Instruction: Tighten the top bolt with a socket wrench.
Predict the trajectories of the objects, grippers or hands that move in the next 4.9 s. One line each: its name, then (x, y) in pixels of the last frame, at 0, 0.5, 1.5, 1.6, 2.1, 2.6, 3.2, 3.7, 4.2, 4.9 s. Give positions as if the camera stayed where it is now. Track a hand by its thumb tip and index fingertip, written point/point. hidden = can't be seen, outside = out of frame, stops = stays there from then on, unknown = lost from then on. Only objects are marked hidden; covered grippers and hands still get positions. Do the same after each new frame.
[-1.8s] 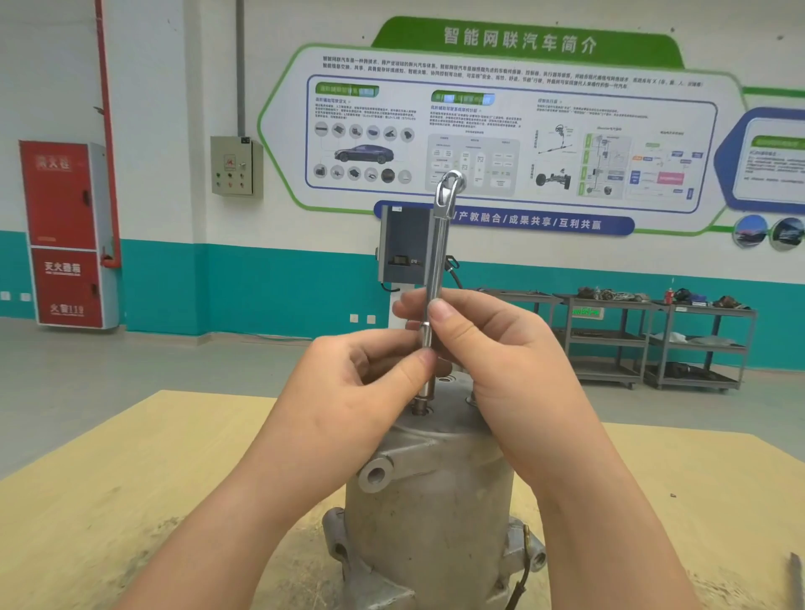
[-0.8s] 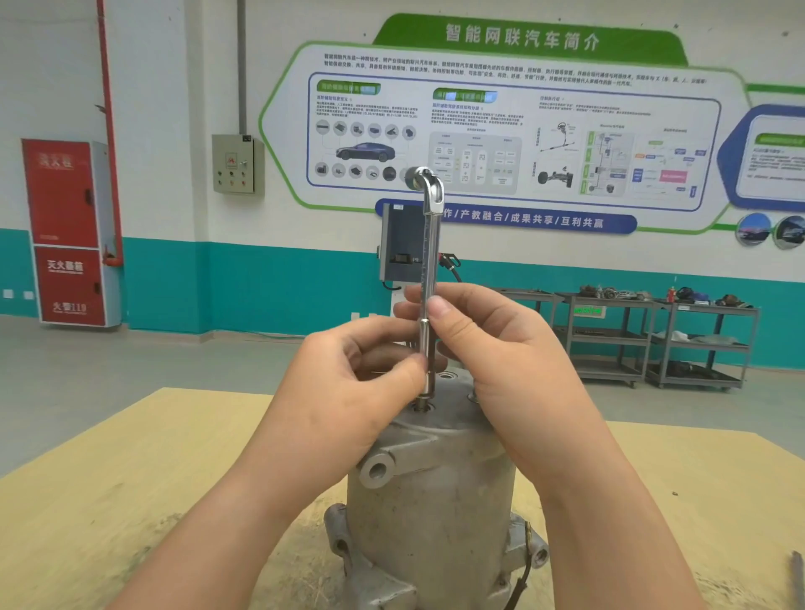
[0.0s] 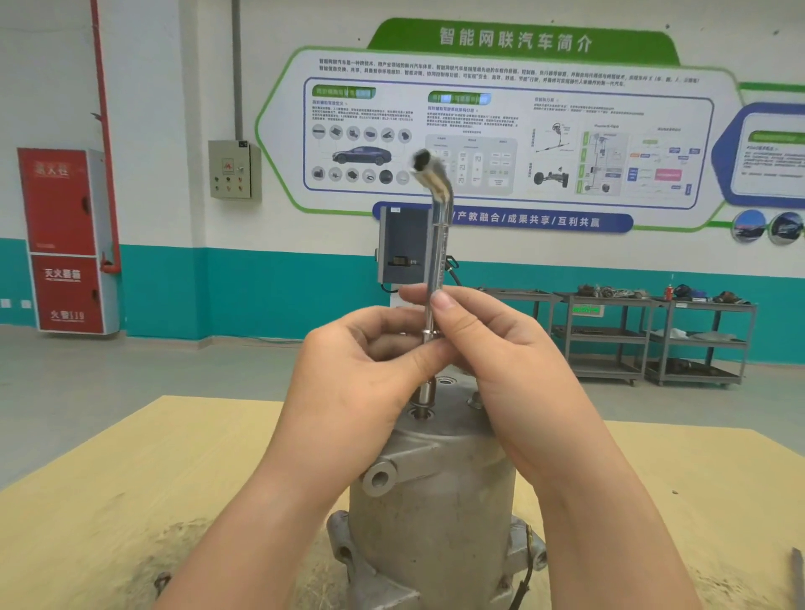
L-shaped chrome socket wrench: (435, 272) (432, 279) (430, 282) (432, 282) (428, 278) (425, 288) (432, 281) (421, 282) stops
left hand: (458, 338)/(447, 321) (459, 353)/(439, 321) (456, 362)/(441, 329) (454, 361)/(436, 335) (444, 365)/(436, 326) (440, 363)/(434, 339) (437, 363)/(444, 346) (439, 360)/(454, 356) (438, 359)/(456, 362) (440, 358)/(455, 380)
right hand: (430, 301)/(398, 301) (427, 307)/(409, 308) (424, 311)/(400, 308) (425, 313)/(404, 311) (436, 307)/(401, 318) (428, 311)/(399, 309) (425, 301)/(411, 274) (412, 299)/(407, 277) (399, 300)/(406, 283) (409, 296)/(393, 283)

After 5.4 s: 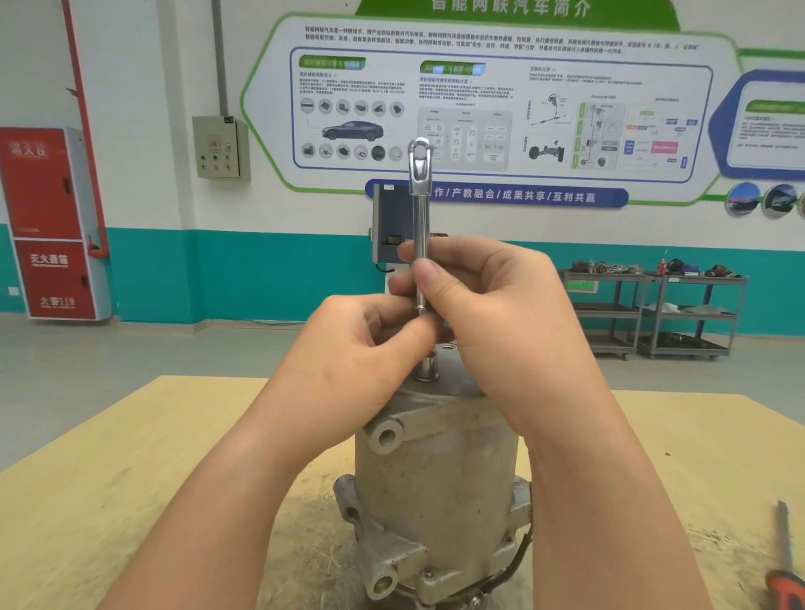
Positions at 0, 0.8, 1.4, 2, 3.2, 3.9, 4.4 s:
L-shaped chrome socket wrench: (421, 249) (428, 247) (588, 175) (527, 251) (555, 249) (520, 237) (499, 236)
grey metal compressor: (435, 483) (435, 483) (447, 483) (443, 499) stops
steel hex bolt: hidden hidden hidden hidden (473, 349) (472, 370) (472, 369)
left hand: (442, 315)/(460, 342) (439, 318)/(465, 324) (489, 365)/(414, 359) (241, 481)/(238, 471) (489, 336)/(467, 330) (443, 367)/(484, 291) (467, 322)/(506, 309)
right hand: (407, 267)/(395, 254) (405, 276)/(398, 250) (546, 178)/(535, 179) (503, 253)/(482, 253) (566, 207)/(557, 188) (517, 215)/(491, 184) (486, 242)/(470, 214)

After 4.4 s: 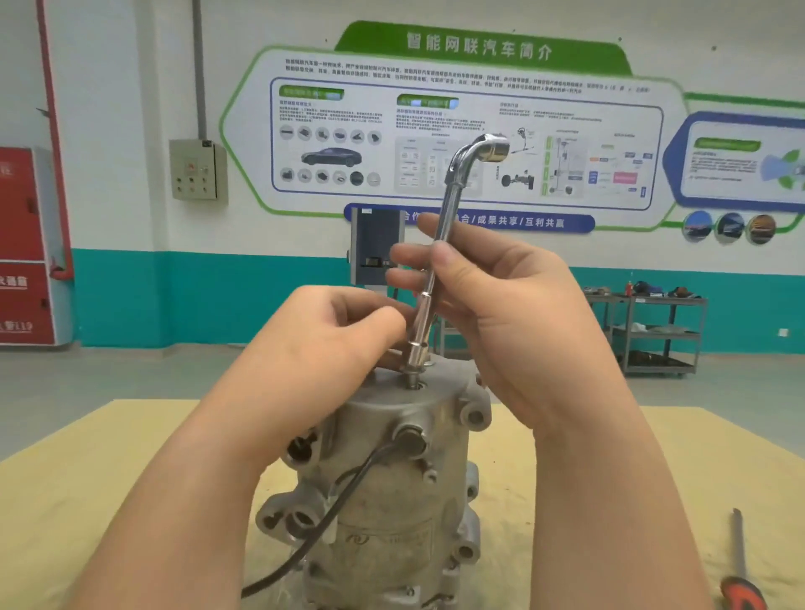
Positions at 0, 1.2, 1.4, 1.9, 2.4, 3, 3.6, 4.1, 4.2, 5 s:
L-shaped chrome socket wrench: (439, 244) (415, 235) (422, 242) (427, 238) (411, 246) (411, 246) (418, 252) (419, 247) (427, 254) (418, 252)
left hand: (408, 328)/(448, 315) (433, 338)/(453, 332) (454, 343)/(431, 320) (452, 338)/(425, 326) (445, 324)/(428, 324) (429, 321)/(437, 342) (446, 332)/(436, 339) (458, 317)/(441, 319) (474, 306)/(435, 306) (448, 296)/(445, 270)
right hand: (427, 250)/(411, 223) (418, 269)/(401, 244) (417, 271)/(421, 246) (409, 258)/(405, 261) (403, 258)/(406, 258) (402, 262)/(393, 253) (385, 270)/(402, 267) (408, 261)/(392, 263) (432, 243)/(402, 274) (419, 266)/(405, 268)

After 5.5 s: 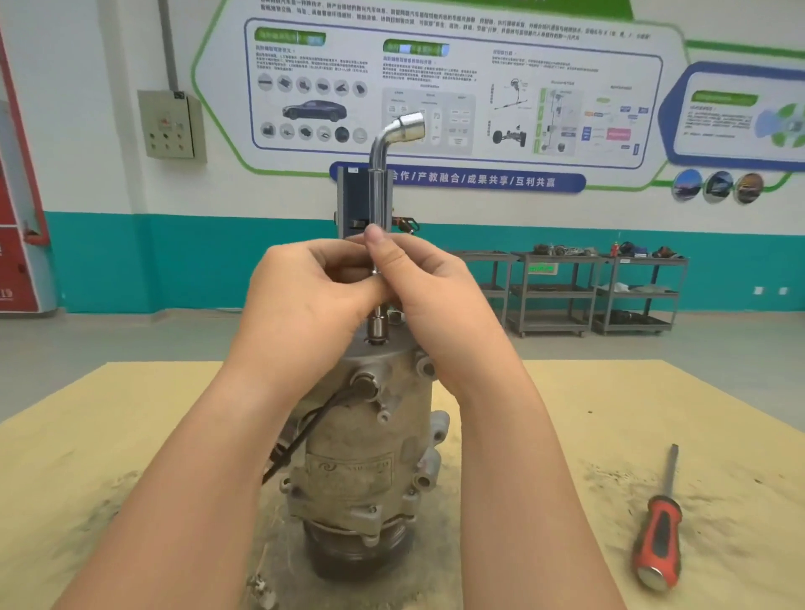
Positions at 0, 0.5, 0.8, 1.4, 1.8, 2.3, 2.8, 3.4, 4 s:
left hand: (401, 269)/(403, 254) (391, 276)/(412, 251) (385, 278)/(399, 258) (407, 278)/(396, 260) (396, 276)/(396, 259) (394, 273)/(366, 257) (409, 275)/(370, 251) (393, 285)/(369, 269) (392, 304)/(383, 297)
right hand: (366, 237)/(345, 249) (383, 243)/(375, 230) (371, 241)/(365, 236) (350, 202)/(357, 199) (359, 214)/(379, 207) (366, 212)/(355, 217) (353, 211)/(381, 201) (352, 235)/(376, 218) (371, 230)/(362, 211)

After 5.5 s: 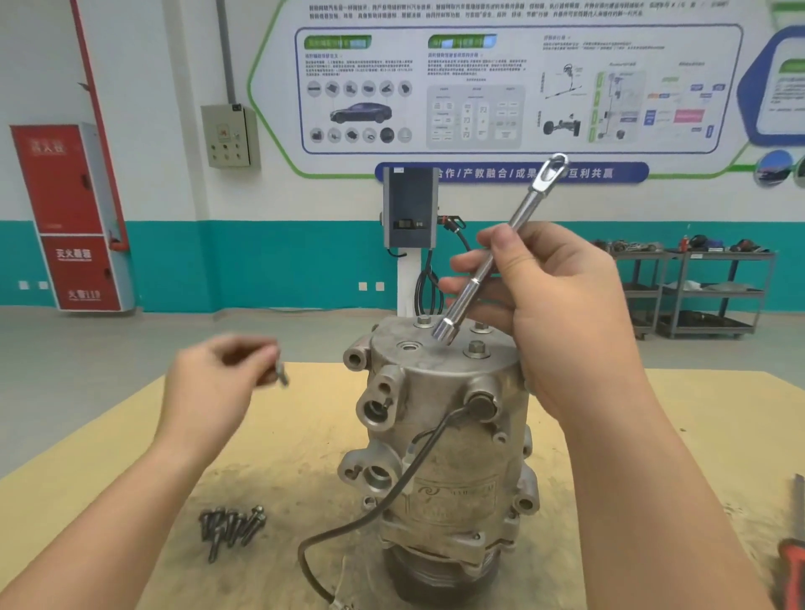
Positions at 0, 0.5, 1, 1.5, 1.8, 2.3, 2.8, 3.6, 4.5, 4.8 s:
L-shaped chrome socket wrench: (499, 247) (511, 252) (508, 253) (520, 220) (542, 217) (553, 213) (529, 207) (510, 201) (506, 208) (502, 220)
grey metal compressor: (445, 460) (445, 460) (445, 460) (452, 459) (464, 464) (463, 454) stops
steel hex bolt: (279, 369) (405, 322) (404, 327) (482, 341) (482, 341) (482, 341) (483, 342) hidden hidden (490, 348)
left hand: (274, 348)/(280, 343) (417, 302)/(418, 283) (420, 300)/(418, 287) (383, 263)/(441, 286) (429, 265)/(450, 325) (455, 277)/(483, 304) (483, 294)/(507, 302) (528, 283)/(511, 291) (541, 278)/(498, 292) (509, 292)/(516, 294)
right hand: (497, 227)/(481, 243) (518, 223)/(499, 236) (512, 223)/(495, 239) (503, 214)/(502, 182) (523, 210)/(521, 168) (530, 201)/(542, 159) (510, 201)/(510, 170) (483, 230)/(462, 245) (480, 250)/(475, 225) (494, 233)/(479, 227)

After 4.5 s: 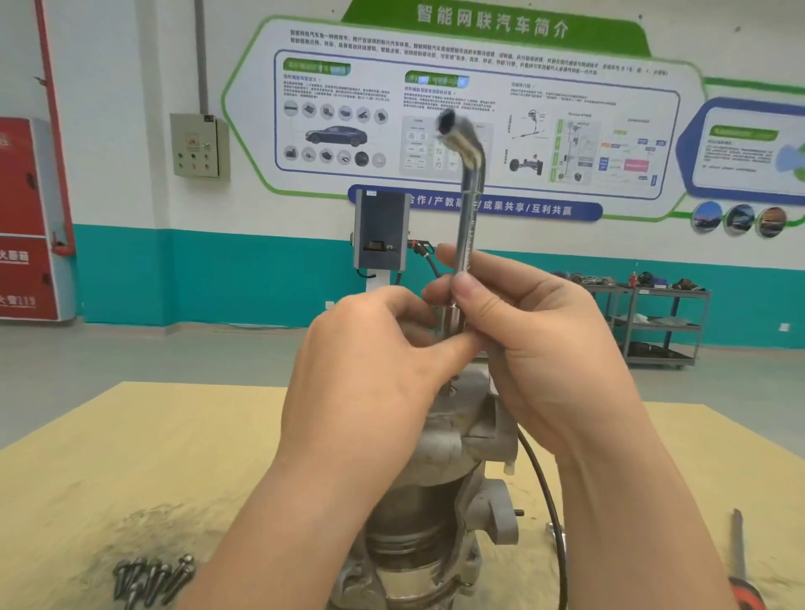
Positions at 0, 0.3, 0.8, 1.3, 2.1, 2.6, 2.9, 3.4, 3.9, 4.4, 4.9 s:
L-shaped chrome socket wrench: (465, 244) (462, 255) (457, 243) (453, 252) (444, 254) (449, 253) (449, 253) (451, 257) (442, 261) (444, 254) (447, 254)
left hand: (498, 317)/(456, 328) (467, 329)/(474, 331) (471, 328)/(479, 336) (457, 335)/(469, 347) (485, 336)/(457, 341) (481, 345)/(453, 342) (461, 339)/(473, 340) (473, 331)/(460, 341) (471, 320)/(463, 345) (467, 324)/(478, 334) (476, 337)/(466, 342)
right hand: (439, 285)/(434, 259) (454, 268)/(438, 260) (445, 261)/(427, 250) (439, 271)/(428, 267) (435, 283)/(444, 268) (419, 280)/(441, 266) (424, 278)/(443, 261) (433, 268)/(448, 252) (428, 277)/(428, 256) (420, 288)/(425, 263) (425, 287)/(436, 269)

